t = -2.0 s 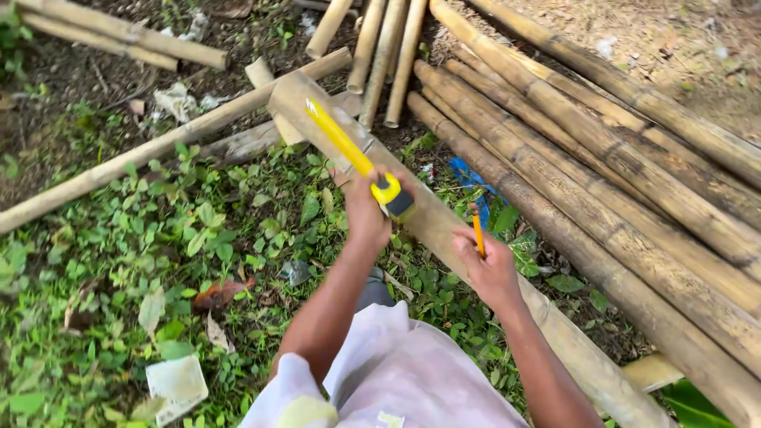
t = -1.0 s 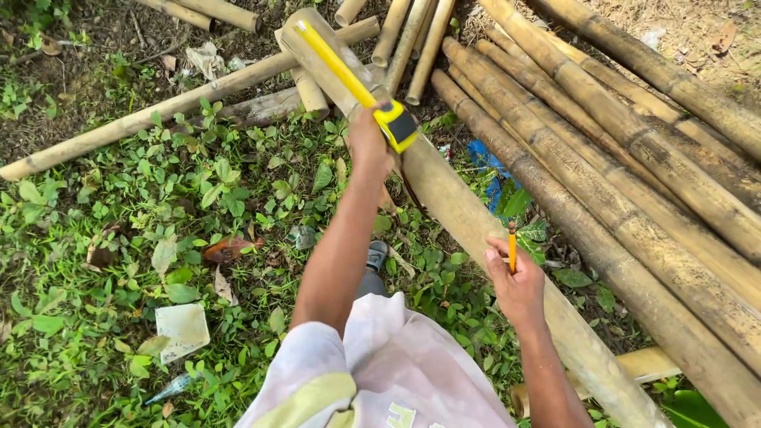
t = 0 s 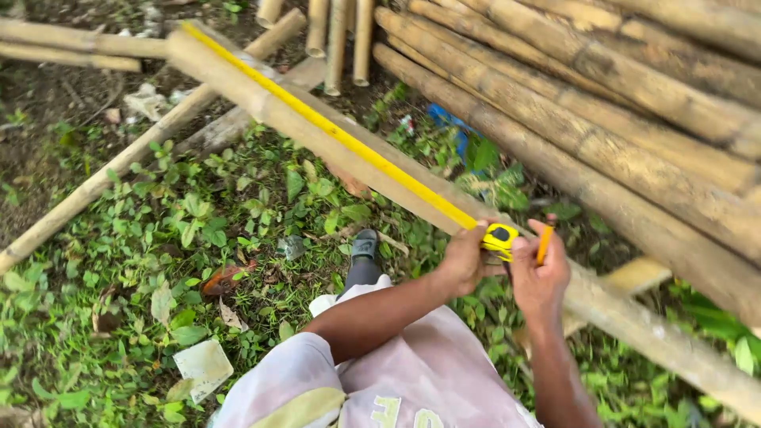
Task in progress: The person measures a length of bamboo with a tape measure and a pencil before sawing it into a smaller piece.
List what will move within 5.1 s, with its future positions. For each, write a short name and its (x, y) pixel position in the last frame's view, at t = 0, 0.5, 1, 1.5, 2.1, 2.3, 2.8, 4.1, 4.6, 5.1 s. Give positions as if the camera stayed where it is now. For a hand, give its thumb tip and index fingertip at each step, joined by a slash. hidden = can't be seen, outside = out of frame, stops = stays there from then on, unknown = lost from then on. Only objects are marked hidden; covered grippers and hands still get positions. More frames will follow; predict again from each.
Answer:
yellow and black tape measure: (501, 240) (647, 352) (655, 357) (672, 366) (728, 359) (747, 365) (736, 360) (739, 355) (746, 356) outside
orange pencil: (545, 241) (743, 416) (722, 427) (690, 387) (729, 377) (740, 381) (735, 381) (750, 382) (755, 377) outside
left hand: (484, 225)/(499, 226) (611, 331)/(624, 338) (640, 341)/(640, 355) (638, 348)/(632, 364) (670, 404)/(681, 379) (680, 385)/(706, 362) (682, 381)/(708, 354) (675, 381)/(693, 356) (688, 377)/(716, 355) (696, 385)/(731, 361)
right hand: (519, 241)/(531, 223) (731, 400)/(672, 371) (729, 396)/(748, 398) (666, 351)/(708, 367) (703, 348)/(747, 359) (720, 351)/outside (713, 354)/(755, 360) (728, 354)/(736, 353) (733, 349)/outside (751, 362)/outside

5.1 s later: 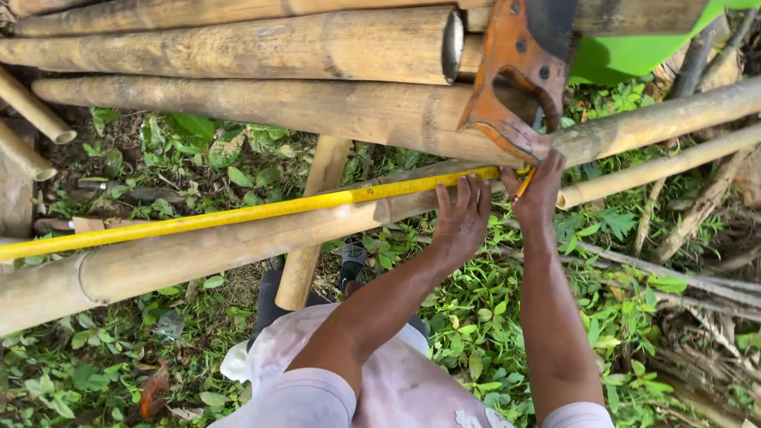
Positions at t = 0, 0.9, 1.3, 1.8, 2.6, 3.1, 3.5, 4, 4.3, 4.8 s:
yellow and black tape measure: (514, 171) (430, 230) (433, 234) (417, 234) (413, 232) (414, 238) (421, 229) (494, 209) (493, 208) (502, 220)
orange pencil: (526, 183) (459, 236) (465, 244) (449, 242) (437, 242) (436, 247) (442, 240) (505, 220) (501, 221) (514, 237)
left hand: (474, 224)/(483, 184) (361, 248)/(357, 237) (368, 241)/(365, 234) (371, 256)/(374, 237) (385, 251)/(381, 233) (384, 254)/(380, 238) (383, 248)/(377, 232) (353, 237)/(351, 222) (388, 239)/(378, 209) (481, 259)/(480, 225)
right hand: (504, 169)/(548, 145) (424, 222)/(448, 212) (431, 223)/(454, 218) (415, 227)/(437, 220) (400, 235)/(422, 219) (398, 238)/(420, 221) (410, 230)/(431, 215) (482, 206)/(503, 191) (478, 207)/(502, 193) (486, 227)/(514, 211)

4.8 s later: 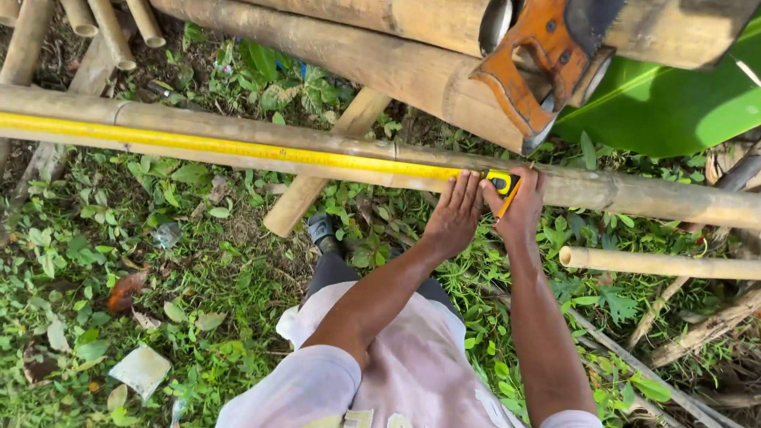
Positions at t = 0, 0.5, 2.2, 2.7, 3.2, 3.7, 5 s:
yellow and black tape measure: (501, 182) (510, 182) (524, 184) (522, 183) (520, 187) (519, 188) (512, 179)
orange pencil: (508, 200) (519, 201) (383, 144) (363, 142) (366, 145) (366, 147) (479, 240)
left hand: (473, 218)/(480, 185) (472, 222)/(489, 183) (483, 200)/(489, 176) (491, 208)/(496, 183) (488, 211)/(497, 186) (488, 214)/(496, 188) (473, 209)/(486, 179)
right hand: (484, 186)/(513, 173) (493, 185)/(524, 169) (356, 140)/(356, 140) (335, 136)/(351, 149) (336, 139)/(352, 152) (336, 141)/(351, 154) (463, 195)/(467, 187)

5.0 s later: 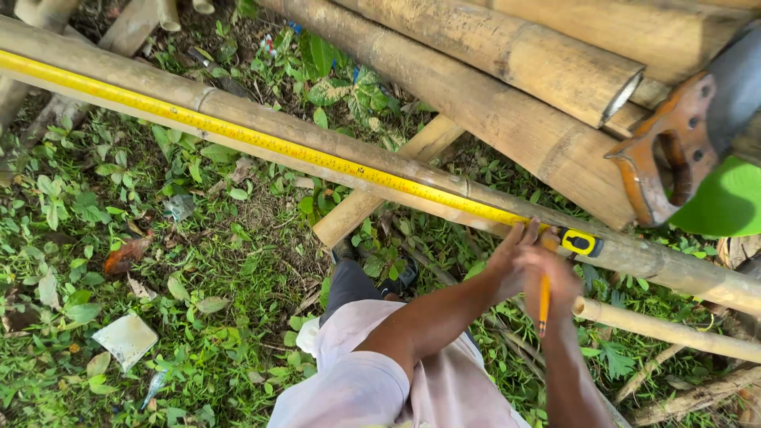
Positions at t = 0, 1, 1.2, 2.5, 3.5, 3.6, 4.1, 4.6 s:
yellow and black tape measure: (580, 243) (634, 272) (633, 288) (408, 178) (691, 51) (691, 61) (711, 55) (711, 55)
orange pencil: (543, 300) (623, 284) (626, 297) (402, 211) (655, 154) (732, 158) (697, 152) (691, 76)
hand saw with wooden handle: (696, 125) (696, 125) (696, 125) (696, 125) (666, 59) (691, 55) (656, 46) (610, 10)
left hand: (532, 261)/(552, 235) (398, 181)/(405, 167) (333, 156)/(342, 144) (320, 173)/(337, 161) (530, 117)/(571, 72) (551, 105)/(598, 72) (601, 70)/(591, 91) (526, 77)/(535, 72)
right hand: (534, 249)/(540, 243) (564, 231)/(604, 230) (582, 254)/(625, 257) (413, 204)/(460, 192) (583, 142)/(631, 110) (625, 135)/(669, 118) (577, 123)/(620, 89) (663, 85)/(670, 54)

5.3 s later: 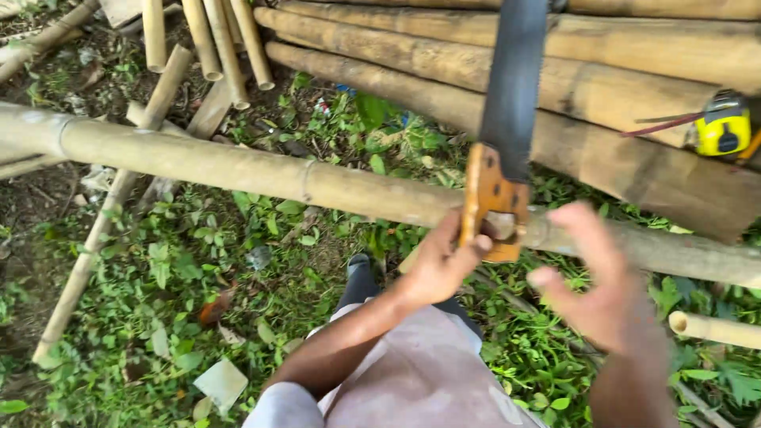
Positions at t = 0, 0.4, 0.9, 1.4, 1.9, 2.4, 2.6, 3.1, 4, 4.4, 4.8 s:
long pale bamboo pole: (422, 204) (422, 204) (448, 226) (425, 235) (434, 257) (405, 251) (386, 224) (367, 203) (363, 151) (367, 150) (372, 151)
hand saw with wooden handle: (505, 149) (493, 218) (540, 341) (507, 268) (447, 278) (478, 379) (428, 320) (322, 272) (288, 245) (293, 250) (294, 260)
left hand: (484, 244)/(485, 225) (454, 344)/(466, 302) (415, 256)/(434, 205) (424, 261)/(439, 228) (321, 287)/(339, 241) (246, 281)/(270, 243) (188, 263)/(221, 219) (223, 254)/(228, 203) (310, 183)/(289, 156) stops
right hand: (549, 265)/(576, 205) (479, 302)/(492, 286) outside (507, 375)/(521, 386) (466, 379)/(473, 380) outside (413, 419)/(423, 422) (337, 338)/(346, 333) (299, 302)/(304, 308) (301, 309)/(306, 315) (301, 326)/(306, 330)

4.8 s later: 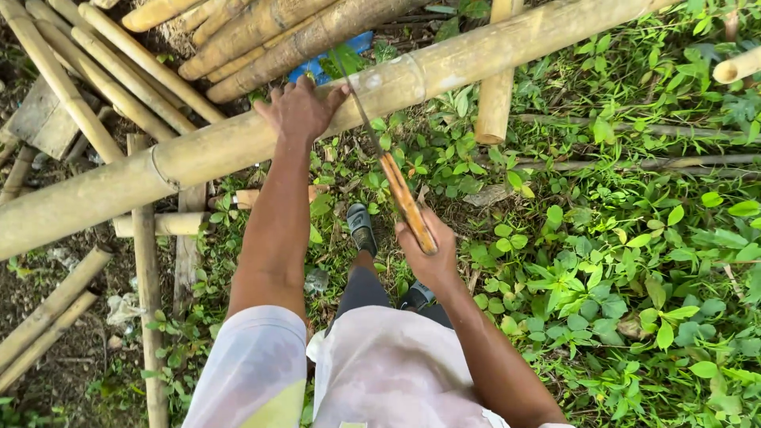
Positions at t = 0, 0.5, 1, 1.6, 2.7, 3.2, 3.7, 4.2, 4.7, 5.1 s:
hand saw with wooden handle: (372, 134) (383, 154) (379, 140) (369, 106) (410, 188) (415, 196) (418, 208) (417, 218) (413, 222) (397, 176)
left hand: (343, 89)/(307, 86) (345, 91)/(308, 83) (341, 139)/(307, 86) stops
right hand: (400, 227)/(407, 231) (416, 253)/(422, 255) (413, 239)/(420, 244) (405, 199)/(411, 203) (443, 281)/(445, 276) (447, 287)/(449, 284) (445, 296)/(448, 293) (440, 305)/(446, 304) (436, 315)/(440, 301) (428, 275)/(432, 266)

